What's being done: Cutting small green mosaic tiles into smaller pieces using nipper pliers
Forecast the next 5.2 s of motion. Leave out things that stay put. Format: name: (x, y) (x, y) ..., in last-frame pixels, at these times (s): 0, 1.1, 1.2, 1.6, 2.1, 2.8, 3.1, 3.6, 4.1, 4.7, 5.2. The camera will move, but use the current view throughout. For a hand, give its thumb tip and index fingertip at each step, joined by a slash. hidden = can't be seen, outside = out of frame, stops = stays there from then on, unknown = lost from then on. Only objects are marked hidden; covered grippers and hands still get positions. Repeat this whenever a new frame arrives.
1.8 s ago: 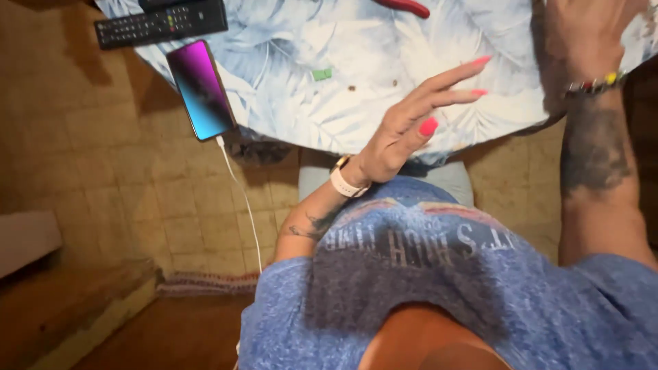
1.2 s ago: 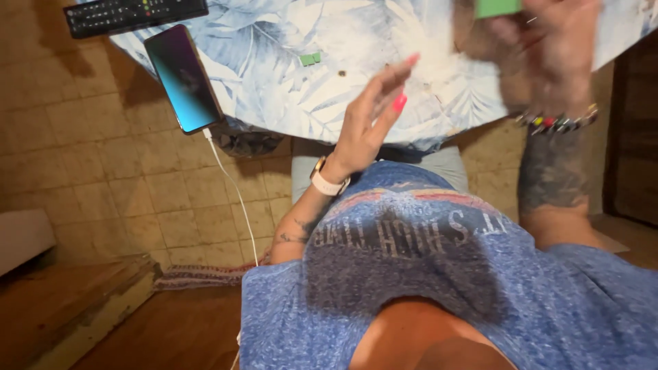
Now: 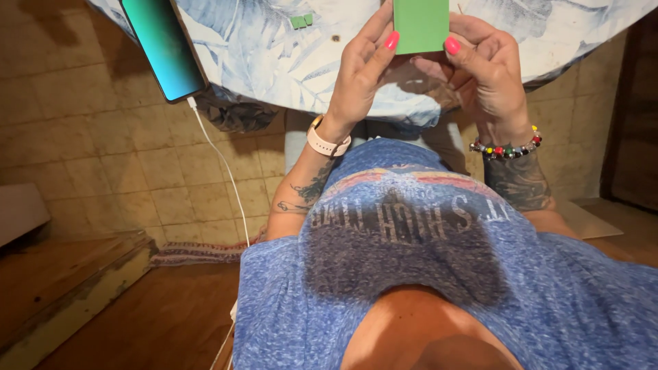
large green glass tile: (422, 23) (394, 31) (391, 28) (394, 28) (394, 39) (389, 51) stops
left hand: (396, 42)/outside (392, 79)/(368, 26) (397, 79)/(367, 21) (400, 77)/(368, 24) (400, 81)/(369, 33) (393, 111)/(365, 47) (393, 112)/(367, 49) (393, 114)/(369, 50) (394, 115)/(368, 49) (397, 121)/(368, 52) (398, 117)/(368, 52)
right hand: (445, 45)/(431, 16) (435, 10)/(450, 29) unknown

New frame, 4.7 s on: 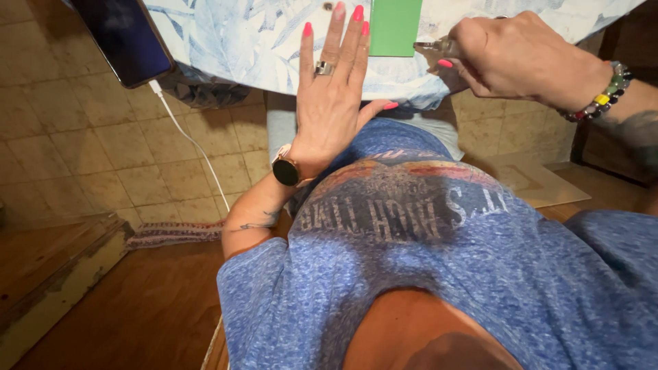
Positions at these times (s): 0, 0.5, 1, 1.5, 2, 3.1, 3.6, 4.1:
clear-handled glass cutter: (448, 47) (447, 46) (448, 48) (447, 48) (447, 47) (438, 46) (434, 44) (427, 44)
left hand: (397, 107)/(368, 25) (400, 103)/(367, 24) (401, 101)/(368, 26) (403, 102)/(369, 29) (402, 101)/(370, 28) (403, 103)/(372, 29) (408, 99)/(374, 26) (407, 100)/(374, 26)
right hand: (452, 60)/(473, 39) (452, 60)/(475, 40) (455, 60)/(475, 40) (456, 57)/(476, 41) (456, 56)/(478, 40) (446, 58)/(469, 40) (444, 55)/(469, 40) (433, 54)/(460, 36)

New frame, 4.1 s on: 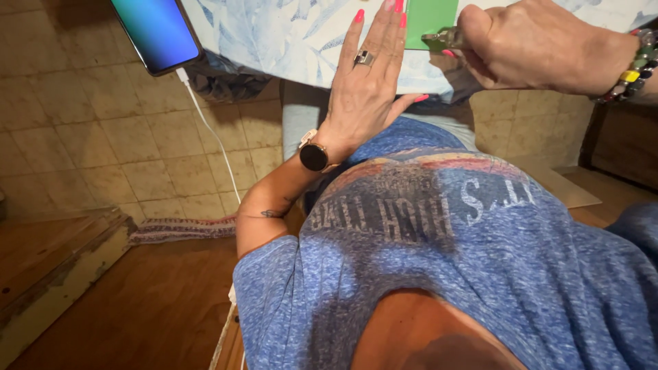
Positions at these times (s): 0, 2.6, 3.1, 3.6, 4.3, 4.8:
large green glass tile: (431, 20) (431, 20) outside outside outside outside
clear-handled glass cutter: (452, 38) outside outside outside hidden hidden
black-handled running pliers: hidden hidden hidden outside (514, 25) (513, 26)
left hand: (431, 94)/(404, 16) (444, 31)/outside outside/(408, 1) outside outside outside

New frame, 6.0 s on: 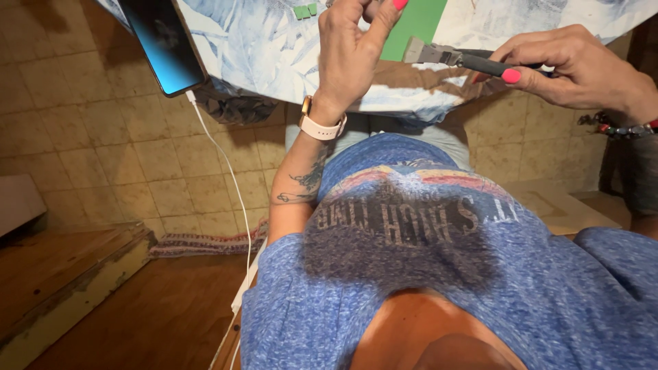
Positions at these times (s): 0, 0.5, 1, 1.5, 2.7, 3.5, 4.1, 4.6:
large green glass tile: (417, 25) (420, 24) (421, 25) (400, 21) (402, 10) (413, 15) (419, 27) (421, 23)
black-handled running pliers: (467, 60) (465, 61) (465, 63) (449, 69) (427, 82) (426, 91) (423, 102) (427, 101)
left hand: outside/(381, 24) outside/(397, 11) (400, 0)/(395, 16) (329, 2)/outside (379, 57)/(380, 46) (368, 36)/outside (357, 36)/outside (357, 42)/outside
right hand: (505, 76)/(492, 84) (505, 80)/(493, 84) (504, 83)/(487, 79) (486, 92)/(466, 94) (461, 112)/(448, 129) (423, 122)/(437, 128) (417, 136)/(425, 136) (419, 137)/(424, 134)

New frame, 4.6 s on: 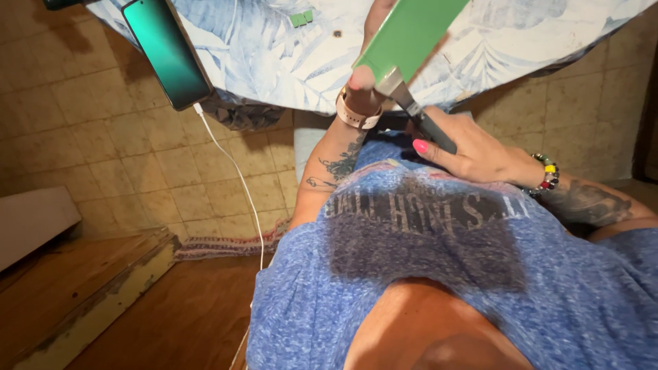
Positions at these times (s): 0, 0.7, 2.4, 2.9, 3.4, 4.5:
large green glass tile: (411, 34) outside hidden hidden hidden hidden
black-handled running pliers: (417, 113) outside hidden outside stops
left hand: (349, 56)/outside outside unknown
right hand: (415, 146)/(421, 142) (511, 32)/(516, 14) outside outside outside outside

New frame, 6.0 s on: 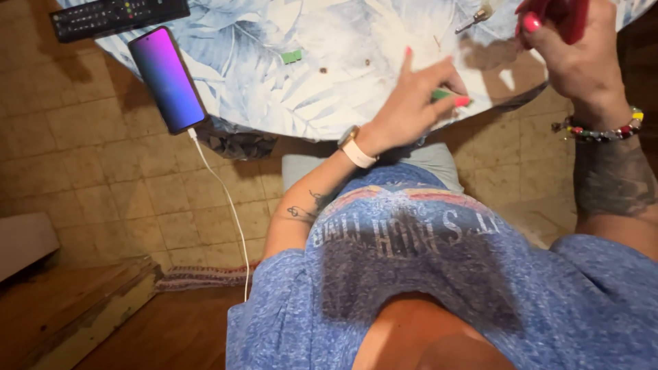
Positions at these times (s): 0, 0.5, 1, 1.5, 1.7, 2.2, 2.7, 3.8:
red-handled nipper pliers: (555, 16) (532, 24) (509, 32) (487, 40) (470, 23) (426, 33) (419, 32) (426, 44)
narrow green tile strip: (446, 96) (387, 95) (377, 61) (383, 62) (355, 53) (373, 86) (358, 71) (350, 68)
left hand: (469, 96)/(462, 101) (400, 93)/(397, 67) (377, 64)/(364, 42) (381, 66)/(372, 55) (354, 50)/(347, 13) (370, 77)/(364, 58) (363, 78)/(365, 61) (350, 72)/(345, 69)

